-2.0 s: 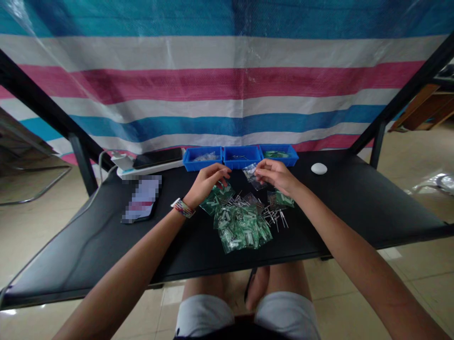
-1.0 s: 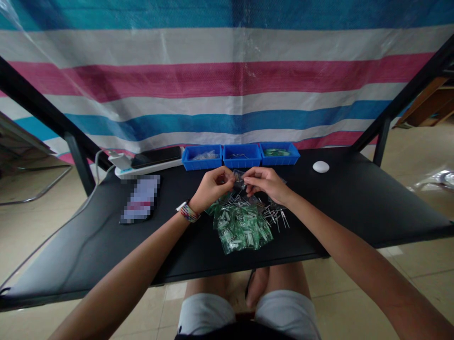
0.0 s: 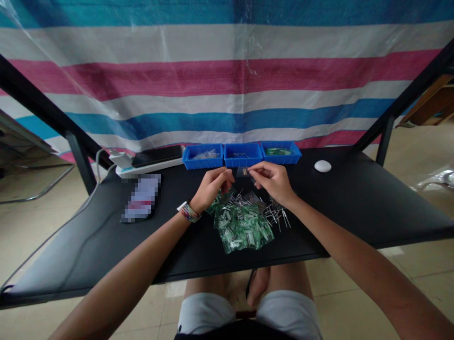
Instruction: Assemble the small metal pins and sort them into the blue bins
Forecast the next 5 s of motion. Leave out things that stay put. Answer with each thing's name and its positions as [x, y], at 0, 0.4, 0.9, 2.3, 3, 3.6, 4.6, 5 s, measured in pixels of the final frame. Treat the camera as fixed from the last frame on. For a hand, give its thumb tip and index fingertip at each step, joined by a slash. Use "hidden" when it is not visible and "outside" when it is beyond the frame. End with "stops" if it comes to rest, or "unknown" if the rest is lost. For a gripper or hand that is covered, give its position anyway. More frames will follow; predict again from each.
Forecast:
small clear plastic bag of parts: [241, 174] [240, 173] [241, 177] [239, 177] [200, 152] hidden hidden hidden
left hand: [234, 170]/[233, 184] [240, 176]/[237, 182] [242, 179]/[239, 185] [234, 169]/[238, 188] [206, 157]/[209, 154] [231, 172]/[234, 174] [245, 188]/[241, 183] [243, 188]/[238, 185]
right hand: [249, 173]/[248, 174] [249, 176]/[243, 170] [246, 177]/[247, 176] [249, 178]/[245, 179] [255, 187]/[254, 184] [250, 177]/[249, 177] [244, 188]/[244, 177] [241, 187]/[244, 181]

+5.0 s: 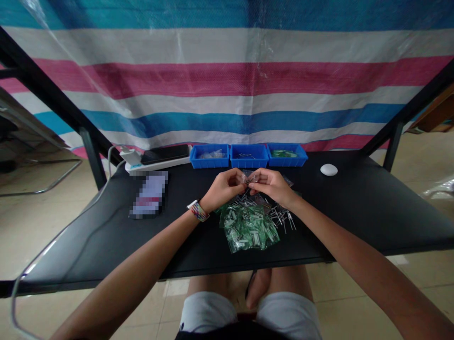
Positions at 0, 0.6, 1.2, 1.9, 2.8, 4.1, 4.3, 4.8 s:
small clear plastic bag of parts: [248, 181] [247, 181] [248, 181] [250, 178] [240, 162] hidden hidden hidden
small clear plastic bag of parts: hidden hidden hidden hidden [280, 199] [272, 175] [262, 169] [249, 175]
left hand: [249, 188]/[244, 185] [249, 184]/[244, 188] [248, 176]/[247, 187] [247, 180]/[249, 181] [237, 166]/[234, 170] [228, 165]/[229, 166] [241, 172]/[242, 174] [248, 182]/[244, 184]
right hand: [248, 186]/[250, 181] [249, 184]/[250, 181] [255, 183]/[248, 182] [255, 170]/[254, 185] [263, 166]/[263, 165] [274, 169]/[279, 169] [270, 166]/[273, 167] [253, 178]/[254, 174]

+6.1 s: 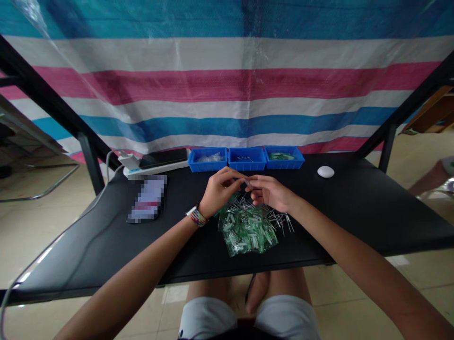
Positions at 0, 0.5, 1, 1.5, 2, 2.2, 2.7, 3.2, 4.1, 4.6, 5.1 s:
small clear plastic bag of parts: [245, 181] [245, 181] [216, 160] [214, 158] hidden hidden hidden hidden hidden hidden hidden
thin metal pin: hidden hidden hidden hidden [245, 188] [245, 176] [248, 179] [248, 176] [246, 179] [254, 166] hidden
left hand: [245, 181]/[246, 180] [241, 172]/[243, 192] [220, 160]/[221, 167] [214, 164]/[218, 164] [228, 171]/[231, 173] [241, 177]/[242, 175] [247, 182]/[247, 180] [242, 179]/[239, 178] [243, 179]/[238, 183] [240, 180]/[239, 175] [241, 198]/[243, 200]
right hand: [250, 180]/[248, 181] [252, 183]/[251, 184] [272, 166]/[266, 168] [248, 195]/[241, 198] [252, 190]/[251, 192] [248, 183]/[246, 176] [249, 177]/[254, 175] [253, 173]/[254, 183] [252, 178]/[255, 178] [258, 168]/[262, 169] [261, 157]/[258, 157]

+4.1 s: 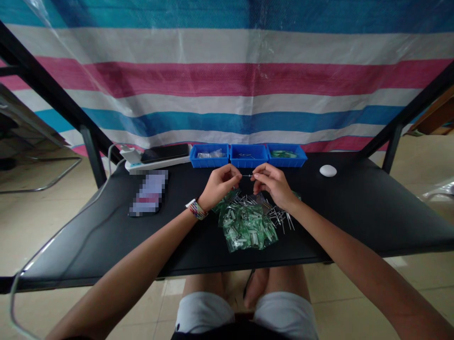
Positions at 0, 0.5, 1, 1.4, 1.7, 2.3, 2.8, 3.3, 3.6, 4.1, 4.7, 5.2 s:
thin metal pin: [247, 176] [255, 163] hidden hidden hidden hidden hidden hidden hidden hidden hidden hidden
thin metal pin: hidden hidden hidden hidden hidden [247, 176] [245, 174] [244, 174] [245, 174] [254, 159] hidden hidden
left hand: [244, 176]/[239, 180] [241, 176]/[240, 171] [241, 195]/[243, 196] [231, 187]/[238, 187] [232, 186]/[238, 188] [241, 179]/[240, 183] [241, 175]/[239, 180] [241, 175]/[238, 179] [240, 176]/[238, 177] [238, 177]/[238, 166] [233, 187]/[241, 188] [232, 185]/[239, 188]
right hand: [253, 175]/[256, 175] [259, 165]/[263, 166] [263, 154]/[260, 154] [247, 197]/[243, 198] [250, 194]/[248, 197] [250, 176]/[253, 174] [248, 173]/[252, 177] [248, 175]/[251, 172] [250, 170]/[252, 171] [259, 160]/[264, 160] [245, 186]/[243, 187] [246, 192]/[243, 194]

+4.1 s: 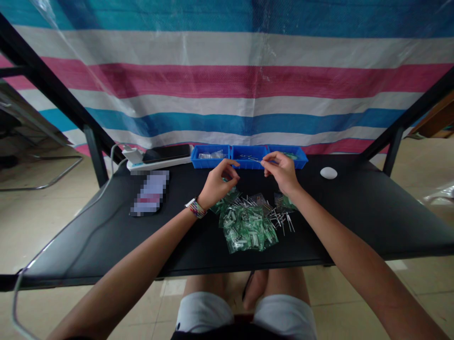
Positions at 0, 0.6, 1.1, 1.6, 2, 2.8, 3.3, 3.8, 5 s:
thin metal pin: hidden hidden hidden hidden [246, 183] [247, 174] [245, 173] [246, 174] hidden
left hand: [239, 178]/[239, 168] [233, 188]/[241, 190] [233, 187]/[239, 189] [233, 187]/[240, 189] [241, 183]/[242, 190] [241, 176]/[240, 179] [240, 173]/[239, 178] [241, 176]/[240, 179] [245, 192]/[245, 194]
right hand: [260, 162]/[265, 161] [245, 187]/[243, 189] [247, 193]/[243, 195] [251, 193]/[248, 194] [249, 185]/[251, 185] [250, 169]/[254, 180] [250, 175]/[253, 176] [250, 176]/[252, 174] [259, 169]/[256, 170]

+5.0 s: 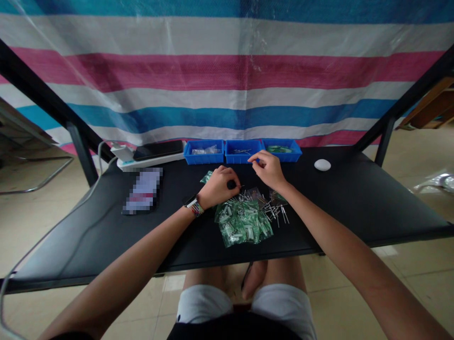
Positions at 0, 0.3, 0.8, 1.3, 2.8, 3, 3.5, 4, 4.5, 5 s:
left hand: [239, 187]/[240, 188] [237, 169]/[235, 173] [234, 166]/[233, 170] [234, 166]/[231, 170] [234, 170]/[231, 169] [231, 166]/[230, 170] [233, 170]/[231, 172] [233, 179]/[237, 179] [234, 193]/[238, 191] [234, 184]/[234, 185]
right hand: [253, 163]/[250, 164] [243, 168]/[242, 167] [237, 171]/[236, 170] [241, 165]/[243, 165] [240, 168]/[244, 170] [241, 169]/[245, 169] [241, 169]/[243, 167] [257, 155]/[255, 149] [259, 158]/[255, 157] [254, 161]/[251, 162]

